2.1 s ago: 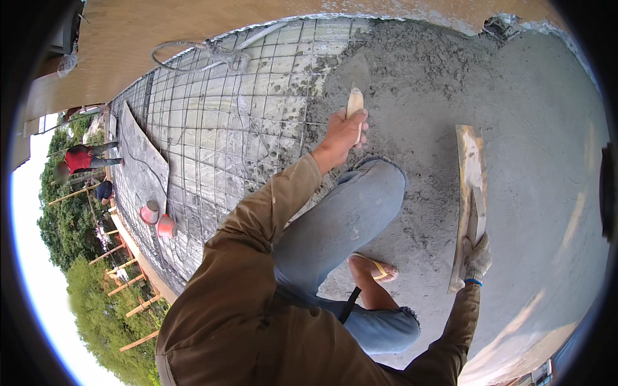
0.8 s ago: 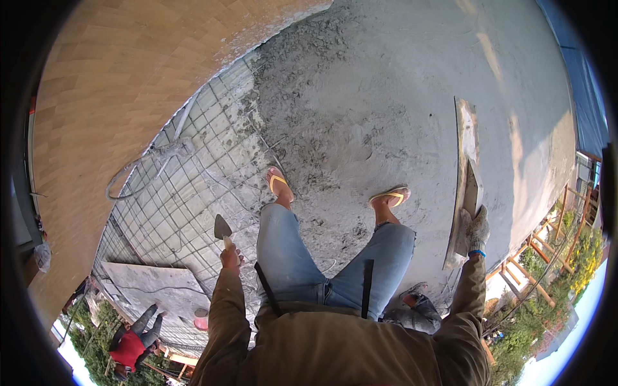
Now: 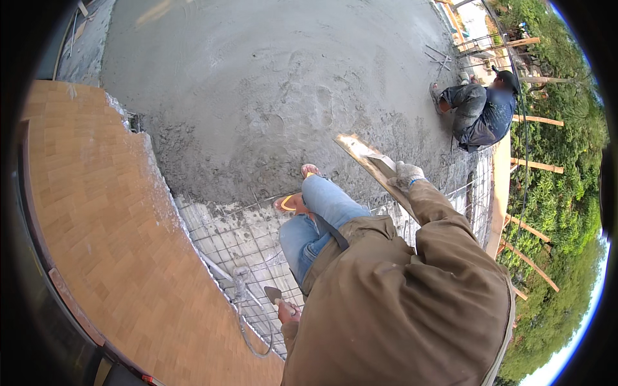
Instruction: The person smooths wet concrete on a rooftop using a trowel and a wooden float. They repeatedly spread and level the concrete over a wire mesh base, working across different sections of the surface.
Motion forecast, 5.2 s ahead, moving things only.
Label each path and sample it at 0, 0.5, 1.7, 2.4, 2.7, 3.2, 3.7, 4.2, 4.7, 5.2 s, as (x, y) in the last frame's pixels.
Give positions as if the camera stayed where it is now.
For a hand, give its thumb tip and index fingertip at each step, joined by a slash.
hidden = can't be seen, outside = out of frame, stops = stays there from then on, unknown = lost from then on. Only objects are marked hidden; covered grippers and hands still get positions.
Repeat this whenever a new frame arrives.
pointed steel trowel with wooden handle: (277, 300) (223, 265) (168, 216) (172, 163) (198, 137) (170, 144) (202, 125) (220, 162) (208, 201) (187, 193)
long wooden float: (380, 172) (391, 167) (330, 244) (316, 205) (318, 219) (319, 213) (318, 221) (307, 193) (301, 140) (255, 98)
left hand: (278, 300)/(282, 301) (230, 272)/(236, 273) (175, 224)/(175, 229) (184, 166)/(177, 172) (211, 145)/(204, 147) (183, 149)/(175, 154) (210, 137)/(204, 138) (225, 175)/(224, 178) (212, 215)/(212, 216) (193, 209)/(195, 209)
right hand: (389, 183)/(401, 170) (392, 174)/(405, 169) (331, 261)/(349, 255) (316, 227)/(332, 218) (321, 240)/(337, 231) (318, 234)/(333, 228) (318, 237)/(332, 232) (308, 211)/(318, 208) (303, 159)/(316, 151) (254, 105)/(264, 95)

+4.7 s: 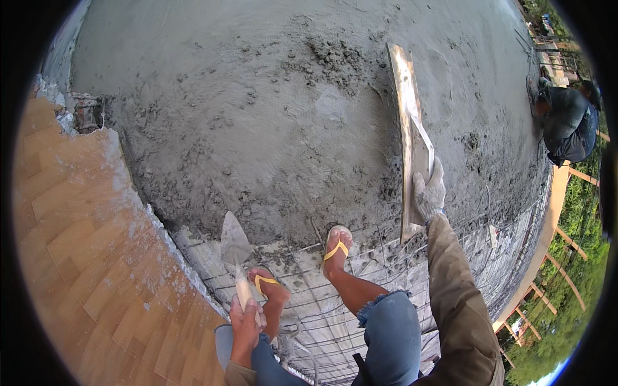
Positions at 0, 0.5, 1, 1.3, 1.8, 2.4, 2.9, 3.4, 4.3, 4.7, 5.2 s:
pointed steel trowel with wooden handle: (238, 265) (191, 255) (192, 210) (182, 244) (182, 265) (178, 255) (179, 253) (174, 281) (162, 282) (161, 286) (164, 293)
long wooden float: (412, 140) (325, 51) (284, 80) (386, 53) (316, 55) (213, 94) (268, 77) (408, 76) (186, 131) (226, 143) (187, 119)
left hand: (251, 298)/(251, 296) (209, 299)/(212, 286) (202, 254)/(206, 237) (198, 288)/(200, 272) (197, 309)/(203, 298) (194, 306)/(199, 284) (193, 297)/(200, 277) (189, 321)/(194, 302) (176, 323)/(183, 303) (175, 321)/(182, 303) (180, 333)/(185, 314)
right hand: (418, 175)/(437, 161) (324, 63)/(345, 47) (310, 103)/(313, 68) (385, 62)/(406, 53) (311, 62)/(334, 44) (210, 102)/(220, 74) (278, 93)/(283, 59) (404, 90)/(424, 76) (187, 138)/(187, 111) (247, 149)/(239, 114) (182, 117)/(180, 98)

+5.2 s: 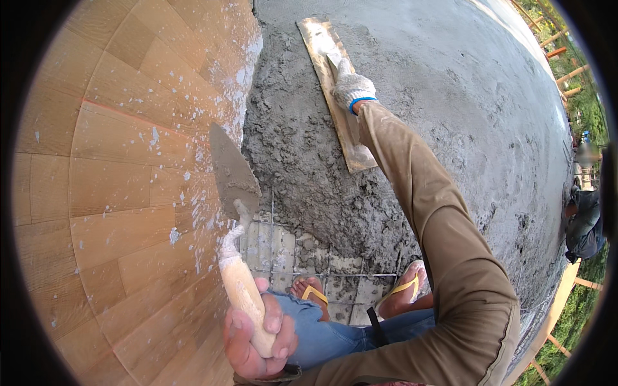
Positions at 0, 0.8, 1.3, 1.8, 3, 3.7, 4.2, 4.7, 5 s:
pointed steel trowel with wooden handle: (240, 227) (227, 224) (224, 237) (223, 252) (226, 261) (236, 254) (246, 226) (240, 236) (234, 214)
long wooden float: (338, 89) (312, 123) (303, 142) (260, 151) (451, 139) (298, 119) (275, 155) (288, 95) (302, 139)
left hand: (221, 308)/(252, 279) (209, 303)/(243, 274) (208, 316)/(242, 286) (208, 336)/(241, 304) (207, 336)/(241, 306) (220, 335)/(253, 301) (220, 305)/(258, 277) (209, 317)/(245, 285) (222, 283)/(252, 259)
right hand: (338, 82)/(343, 67) (315, 121)/(332, 95) (306, 136)/(326, 112) (266, 126)/(274, 109) (460, 124)/(475, 128) (293, 112)/(305, 86) (265, 174)/(279, 147) (273, 89)/(281, 71) (301, 142)/(308, 109)

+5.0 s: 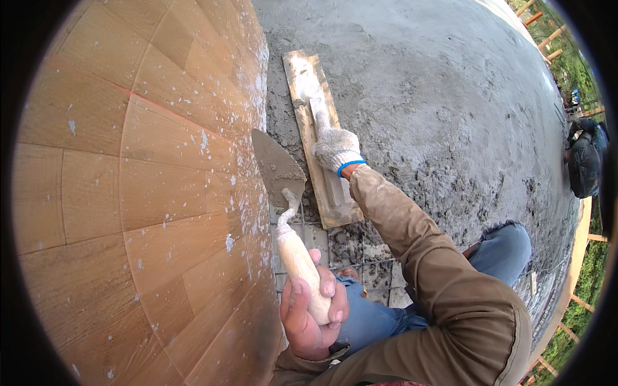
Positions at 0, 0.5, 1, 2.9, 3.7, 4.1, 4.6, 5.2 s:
pointed steel trowel with wooden handle: (290, 210) (301, 208) (307, 212) (302, 212) (290, 213) (298, 213) (306, 224) (322, 215)
long wooden float: (322, 137) (292, 124) (329, 83) (307, 86) (295, 81) (348, 82) (462, 150) (398, 140)
left hand: (289, 281)/(313, 252) (291, 280)/(316, 252) (298, 289)/(323, 260) (288, 277)/(315, 252) (278, 277)/(305, 254) (289, 278)/(315, 257) (279, 288)/(316, 265) (305, 279)/(334, 253)
right hand: (321, 140)/(323, 108) (283, 122)/(291, 93) (325, 68)/(332, 59) (296, 77)/(301, 64) (287, 63)/(292, 54) (347, 63)/(354, 57) (462, 141)/(477, 127) (382, 131)/(391, 104)

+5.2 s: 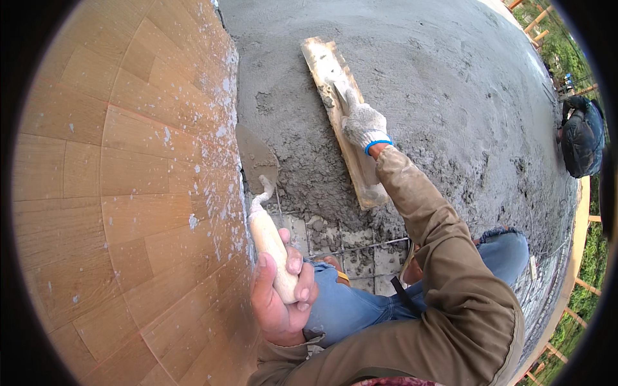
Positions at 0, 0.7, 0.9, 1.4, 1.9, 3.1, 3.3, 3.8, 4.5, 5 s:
pointed steel trowel with wooden handle: (265, 195) (263, 94) (272, 88) (295, 116) (260, 141) (313, 148) (368, 211) (355, 242) (349, 236) (334, 224)
long wooden float: (346, 121) (371, 74) (368, 75) (361, 84) (359, 99) (442, 165) stops
left hand: (251, 255)/(281, 231) (285, 132)/(265, 125) (294, 126)/(274, 120) (306, 150)/(302, 147) (274, 160)/(266, 163) (298, 205)/(290, 190) (254, 260)/(249, 233) (256, 334)/(236, 286) (255, 346)/(231, 300) (251, 345)/(226, 308)
right hand: (346, 118)/(353, 91) (340, 66)/(342, 56) (338, 70)/(340, 62) (349, 79)/(355, 72) (357, 95)/(363, 81) (319, 176)/(324, 174) (380, 223)/(386, 213) (355, 260)/(364, 254) (347, 254)/(357, 249) (333, 242)/(339, 234)

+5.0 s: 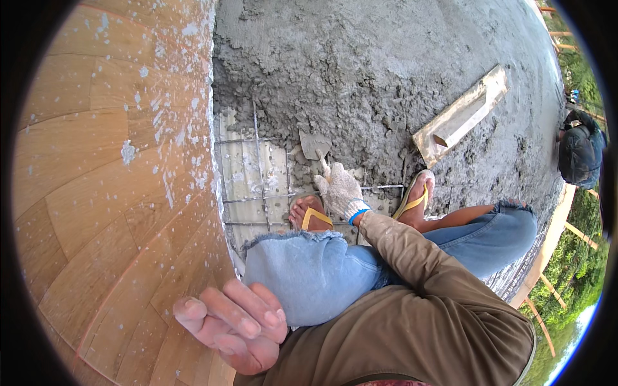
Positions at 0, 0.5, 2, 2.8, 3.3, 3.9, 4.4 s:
pointed steel trowel with wooden handle: (321, 158) (343, 161) (331, 140) (323, 133) (332, 101) outside (248, 5)
left hand: (223, 350)/(180, 294) (227, 348)/(183, 275) (235, 351)/(199, 306) (243, 344)/(202, 317) (254, 337)/(212, 309) (252, 341)/(212, 319) (243, 338)/(208, 313)
right hand: (318, 179)/(326, 170) (343, 179)/(356, 178) (327, 158)/(341, 156) (320, 150)/(332, 147) (332, 127)/(342, 120) (293, 24)/(301, 7) (244, 12)/(247, 20)

